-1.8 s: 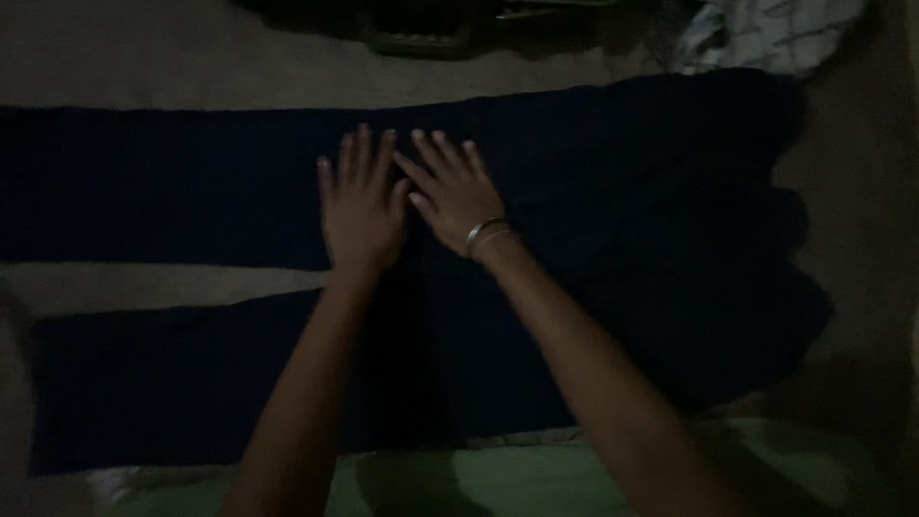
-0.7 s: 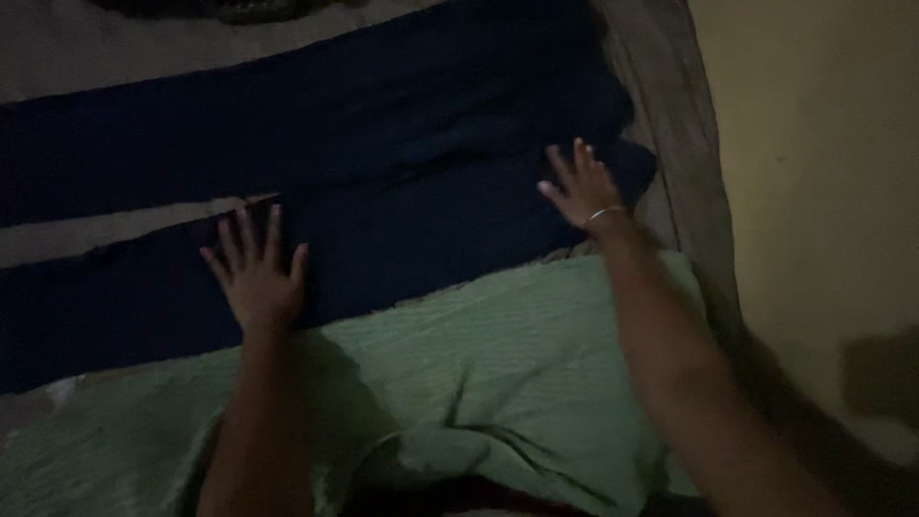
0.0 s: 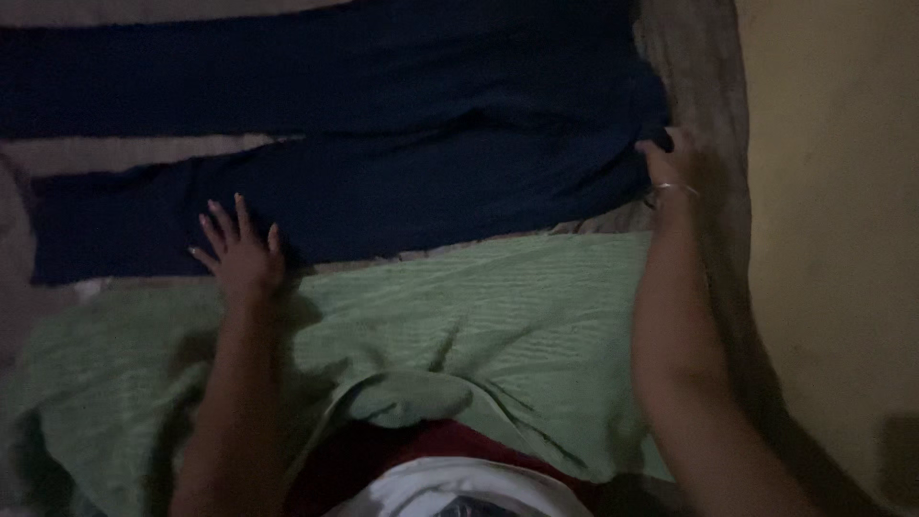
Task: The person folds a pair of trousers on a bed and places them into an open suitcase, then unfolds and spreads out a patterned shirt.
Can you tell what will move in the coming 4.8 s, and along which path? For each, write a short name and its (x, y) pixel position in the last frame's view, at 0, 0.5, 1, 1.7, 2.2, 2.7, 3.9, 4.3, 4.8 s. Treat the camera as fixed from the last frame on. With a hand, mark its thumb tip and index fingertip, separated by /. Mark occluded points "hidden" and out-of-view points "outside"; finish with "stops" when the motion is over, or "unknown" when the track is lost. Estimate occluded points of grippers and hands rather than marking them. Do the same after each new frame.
navy blue trousers: (366, 136) (373, 120) (406, 115) (395, 114) (397, 103) (401, 97) (381, 119) stops
left hand: (276, 223)/(235, 192) (318, 216)/(308, 175) (508, 214)/(519, 186) (486, 181)/(481, 144) (467, 124)/(474, 100) outside (440, 2)/outside (184, 94)/(157, 63) (364, 206)/(364, 165)
right hand: (638, 146)/(659, 133) (661, 131)/(679, 122) (676, 147)/(712, 146) (573, 137)/(594, 101) (605, 67)/(611, 49) (617, 53)/(626, 46) (582, 67)/(610, 33) (584, 76)/(611, 43) (417, 182)/(420, 140)

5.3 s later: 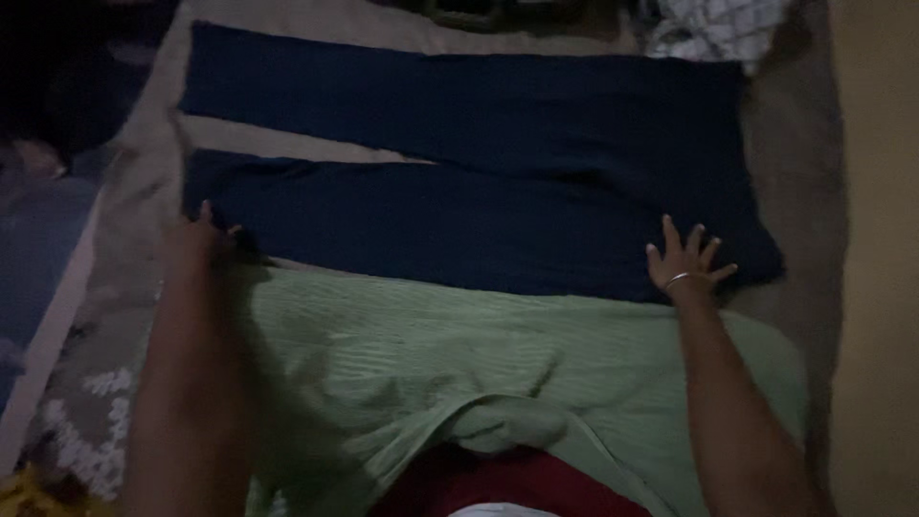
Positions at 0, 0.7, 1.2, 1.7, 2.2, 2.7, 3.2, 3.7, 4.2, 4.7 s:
navy blue trousers: (474, 172) (484, 178) (484, 178) (484, 178) (484, 164) (489, 173) (490, 185) (494, 190) (487, 170) (481, 141)
left hand: (245, 222)/(205, 195) (315, 198)/(291, 162) (259, 205)/(224, 190) (202, 217)/(220, 215) (219, 209)/(224, 205) (290, 225)/(272, 224) (295, 245)/(292, 242) (292, 240)/(282, 224) (254, 210)/(222, 188) (215, 75)/(172, 69)
right hand: (647, 245)/(671, 217) (444, 240)/(440, 206) (633, 230)/(660, 205) (664, 243)/(683, 228) (732, 238)/(717, 238) (738, 238)/(722, 242) (737, 257)/(712, 254) (731, 259)/(705, 260) (777, 214)/(772, 222) (768, 96)/(760, 101)

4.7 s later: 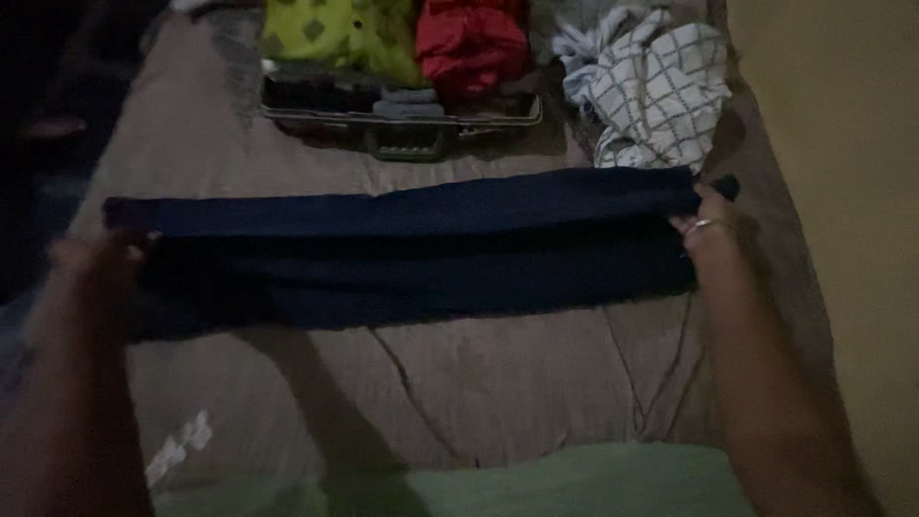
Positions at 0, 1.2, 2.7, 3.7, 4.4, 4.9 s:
navy blue trousers: (424, 251) (418, 242) (472, 307) (466, 324) stops
left hand: (124, 224)/(75, 222) (271, 339)/(236, 332) (410, 353)/(414, 344) (374, 322)/(353, 315) (329, 309)/(329, 309) (115, 373)/(140, 347)
right hand: (694, 181)/(687, 183) (591, 307)/(606, 293) (739, 307)/(738, 312) (415, 405)/(420, 350) (413, 405)/(417, 352) (430, 407)/(440, 352)

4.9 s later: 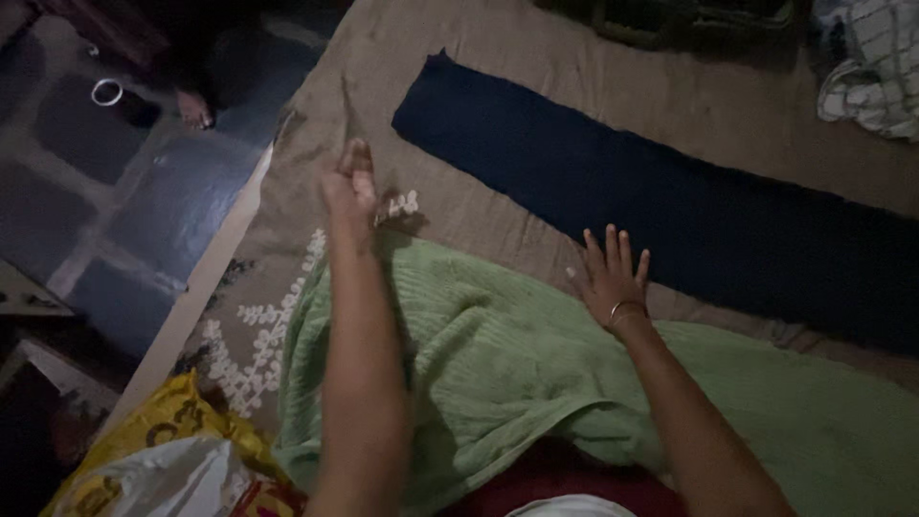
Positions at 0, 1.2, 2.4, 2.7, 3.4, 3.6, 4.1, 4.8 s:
navy blue trousers: (661, 215) (628, 183) (639, 191) (640, 193) (623, 217) stops
left hand: (328, 158)/(343, 146) (406, 117)/(411, 132) (413, 80)/(378, 83) (416, 56)/(404, 49) (448, 100)/(452, 74) (440, 96)/(429, 69) (505, 155)/(508, 121) (640, 239)/(642, 201)
right hand: (567, 272)/(589, 233) (547, 151)/(574, 139) (546, 179)/(554, 150) (546, 182)/(555, 152) (587, 179)/(611, 155) (672, 199)/(706, 182) (618, 219)/(625, 188) (659, 245)/(672, 211)

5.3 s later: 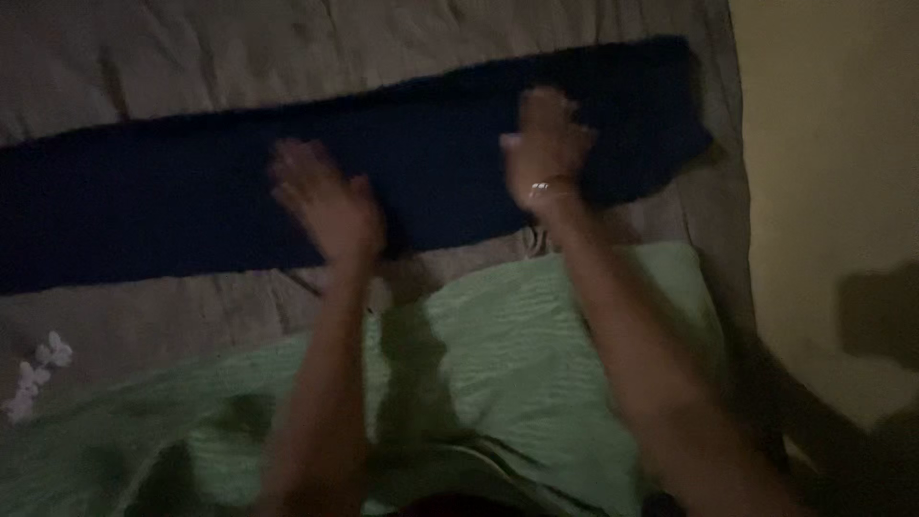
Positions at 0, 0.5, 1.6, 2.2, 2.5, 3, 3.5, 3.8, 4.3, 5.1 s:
navy blue trousers: (345, 180) (345, 180) (345, 180) (345, 180) (385, 169) (385, 176) (386, 177) (389, 181) (355, 183) (355, 183)
left hand: (352, 179)/(308, 146) (363, 154)/(311, 119) (425, 137)/(413, 87) (517, 154)/(492, 102) (574, 177)/(565, 121) (591, 174)/(607, 129) (625, 166)/(631, 92) (633, 141)/(641, 80) (593, 130)/(622, 83) (468, 121)/(463, 76)
right hand: (511, 143)/(537, 100) (580, 120)/(602, 81) (544, 66)/(565, 21) (613, 95)/(617, 69) (677, 128)/(683, 146) (652, 163)/(673, 191) (654, 175)/(704, 151) (661, 175)/(716, 157) (696, 114)/(733, 116) (456, 142)/(462, 93)

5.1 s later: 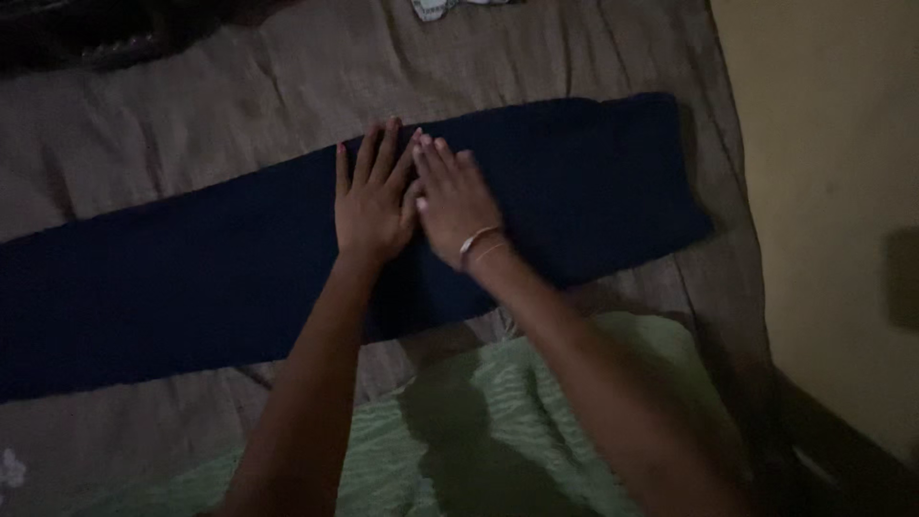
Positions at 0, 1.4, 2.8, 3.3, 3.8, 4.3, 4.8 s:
left hand: (425, 179)/(416, 128) (240, 194)/(202, 156) (77, 340)/(22, 305) outside outside (33, 249)/outside outside
right hand: (417, 197)/(417, 143) (457, 171)/(465, 114) (422, 228)/(453, 178) (32, 328)/(5, 270) (234, 177)/(228, 128) (134, 247)/(118, 187) (414, 190)/(421, 149)

